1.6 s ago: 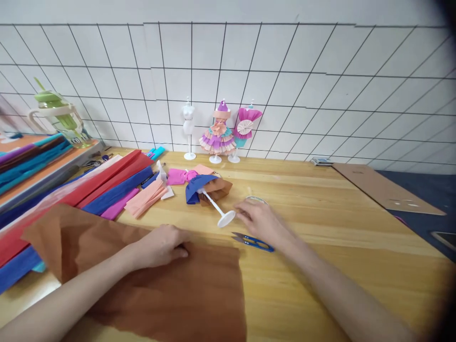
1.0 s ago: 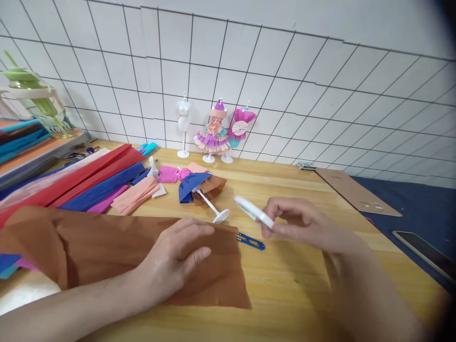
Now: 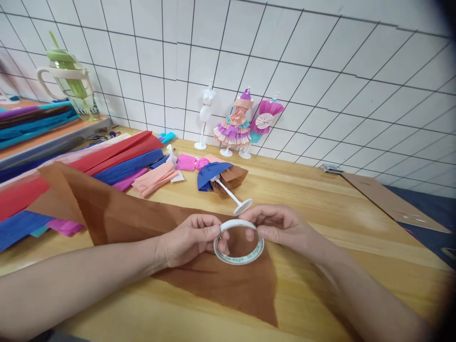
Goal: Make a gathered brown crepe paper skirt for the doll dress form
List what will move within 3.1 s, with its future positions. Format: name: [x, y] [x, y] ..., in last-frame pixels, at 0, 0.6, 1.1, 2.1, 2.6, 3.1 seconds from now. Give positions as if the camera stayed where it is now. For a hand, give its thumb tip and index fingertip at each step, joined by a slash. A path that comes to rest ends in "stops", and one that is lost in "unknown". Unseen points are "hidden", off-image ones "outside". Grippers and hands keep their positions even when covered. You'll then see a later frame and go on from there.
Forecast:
white tape roll: [239, 241] [246, 217] [271, 213] [298, 194] [306, 176] hidden
left hand: [222, 227]/[226, 241] [217, 215]/[227, 216] [217, 214]/[221, 215] [231, 243]/[240, 217] [214, 240]/[227, 229] [194, 228]/[196, 218]
right hand: [258, 227]/[243, 223] [266, 207]/[256, 197] [287, 200]/[287, 199] [323, 184]/[327, 181] [309, 182]/[295, 175] [261, 198]/[253, 192]

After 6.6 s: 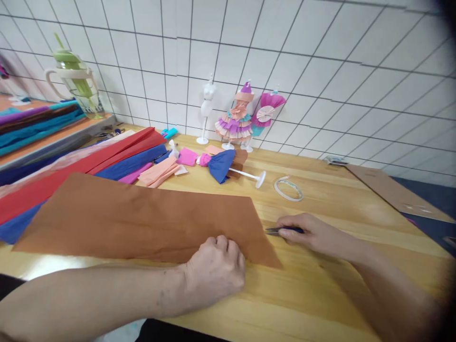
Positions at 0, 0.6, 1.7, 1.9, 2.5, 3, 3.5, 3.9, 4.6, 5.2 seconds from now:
brown crepe paper sheet: [150, 226] [152, 226] [157, 228] [159, 228] [158, 229] [169, 235] [157, 232] [161, 235] stops
blue thread snips: [284, 232] [281, 236] [278, 234] [276, 234] [273, 236] stops
left hand: [229, 262]/[228, 266] [232, 270]/[231, 273] [238, 277]/[238, 284] [239, 278]/[239, 282] [241, 283]/[238, 284] [242, 287]/[243, 278] [256, 305]/[268, 283] [256, 317]/[269, 298] [253, 320]/[271, 306] [258, 327]/[271, 306]

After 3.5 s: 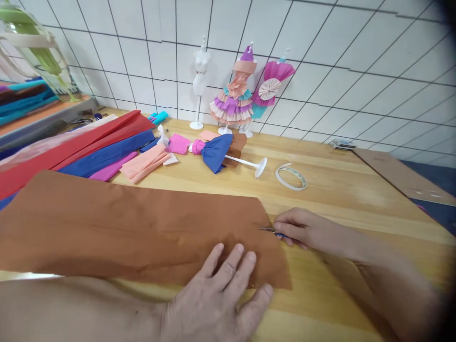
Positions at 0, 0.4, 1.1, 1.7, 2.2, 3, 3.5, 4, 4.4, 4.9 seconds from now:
brown crepe paper sheet: [139, 233] [145, 235] [147, 234] stops
left hand: [252, 314]/[267, 290] [252, 326]/[268, 305] [249, 330]/[269, 313] [254, 337]/[270, 313] [251, 332]/[269, 311] [251, 334]/[268, 311] [250, 335]/[268, 313] [252, 333]/[269, 311] [253, 336]/[269, 314] [256, 336]/[268, 315]
right hand: [268, 228]/[289, 244] [272, 231]/[294, 240] [270, 228]/[288, 242] [271, 233]/[288, 243] [269, 229]/[288, 244] [276, 233]/[290, 247] [273, 232]/[287, 246] [273, 233]/[288, 246] [274, 228]/[288, 244] [276, 233]/[290, 244]

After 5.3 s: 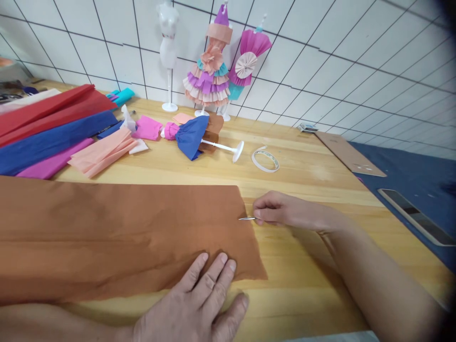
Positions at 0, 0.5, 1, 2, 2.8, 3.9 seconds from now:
brown crepe paper sheet: [110, 238] [108, 239] [110, 241] [78, 231] [95, 229] [97, 234]
blue thread snips: [253, 219] [257, 218] [256, 220] [263, 200] [266, 220] [257, 222]
left hand: [231, 321]/[243, 296] [229, 322]/[242, 295] [228, 322]/[245, 298] [214, 214]/[197, 226] [220, 270]/[220, 273] [219, 292]/[224, 278]
right hand: [251, 217]/[266, 225] [250, 214]/[266, 227] [251, 215]/[268, 229] [266, 198]/[265, 210] [259, 218]/[271, 233] [257, 218]/[269, 223]

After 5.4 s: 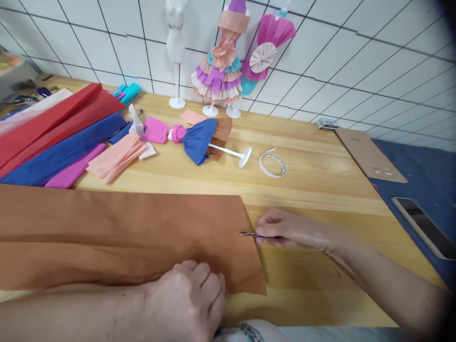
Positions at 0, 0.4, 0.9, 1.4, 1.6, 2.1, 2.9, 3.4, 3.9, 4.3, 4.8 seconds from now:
blue thread snips: [256, 235] [253, 234] [254, 233] [254, 235] [251, 234] [245, 235] [247, 234] [249, 235] [242, 236] stops
left hand: [219, 298]/[221, 291] [218, 297]/[219, 294] [218, 300]/[222, 292] [216, 301]/[221, 294] [216, 303]/[220, 296] [216, 301]/[217, 300] [216, 302]/[220, 296] [217, 303]/[221, 295] [217, 303]/[216, 302] [216, 305]/[213, 308] [217, 304]/[213, 309]
right hand: [254, 232]/[265, 247] [254, 235]/[262, 246] [249, 232]/[261, 244] [248, 233]/[264, 245] [245, 232]/[267, 242] [246, 235]/[268, 243] [246, 234]/[270, 244] [247, 232]/[270, 242] [243, 234]/[263, 240] stops

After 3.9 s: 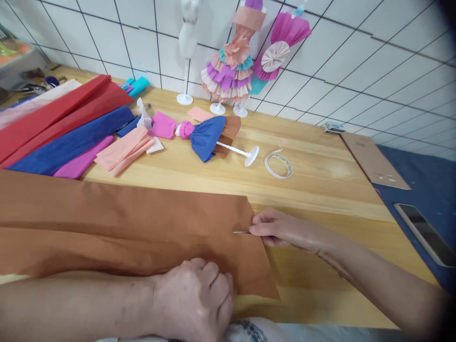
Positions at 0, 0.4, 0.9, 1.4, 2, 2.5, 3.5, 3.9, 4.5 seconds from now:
blue thread snips: [248, 233] [249, 234] [251, 234] [249, 233] [250, 235] [249, 235] [238, 235] [242, 236] [276, 230]
right hand: [249, 231]/[268, 238] [250, 233]/[270, 237] [250, 233]/[270, 236] [247, 231]/[270, 237] [249, 234]/[273, 242] [248, 234]/[273, 237] [237, 233]/[256, 235] [239, 235]/[260, 235] [267, 222]/[272, 238]

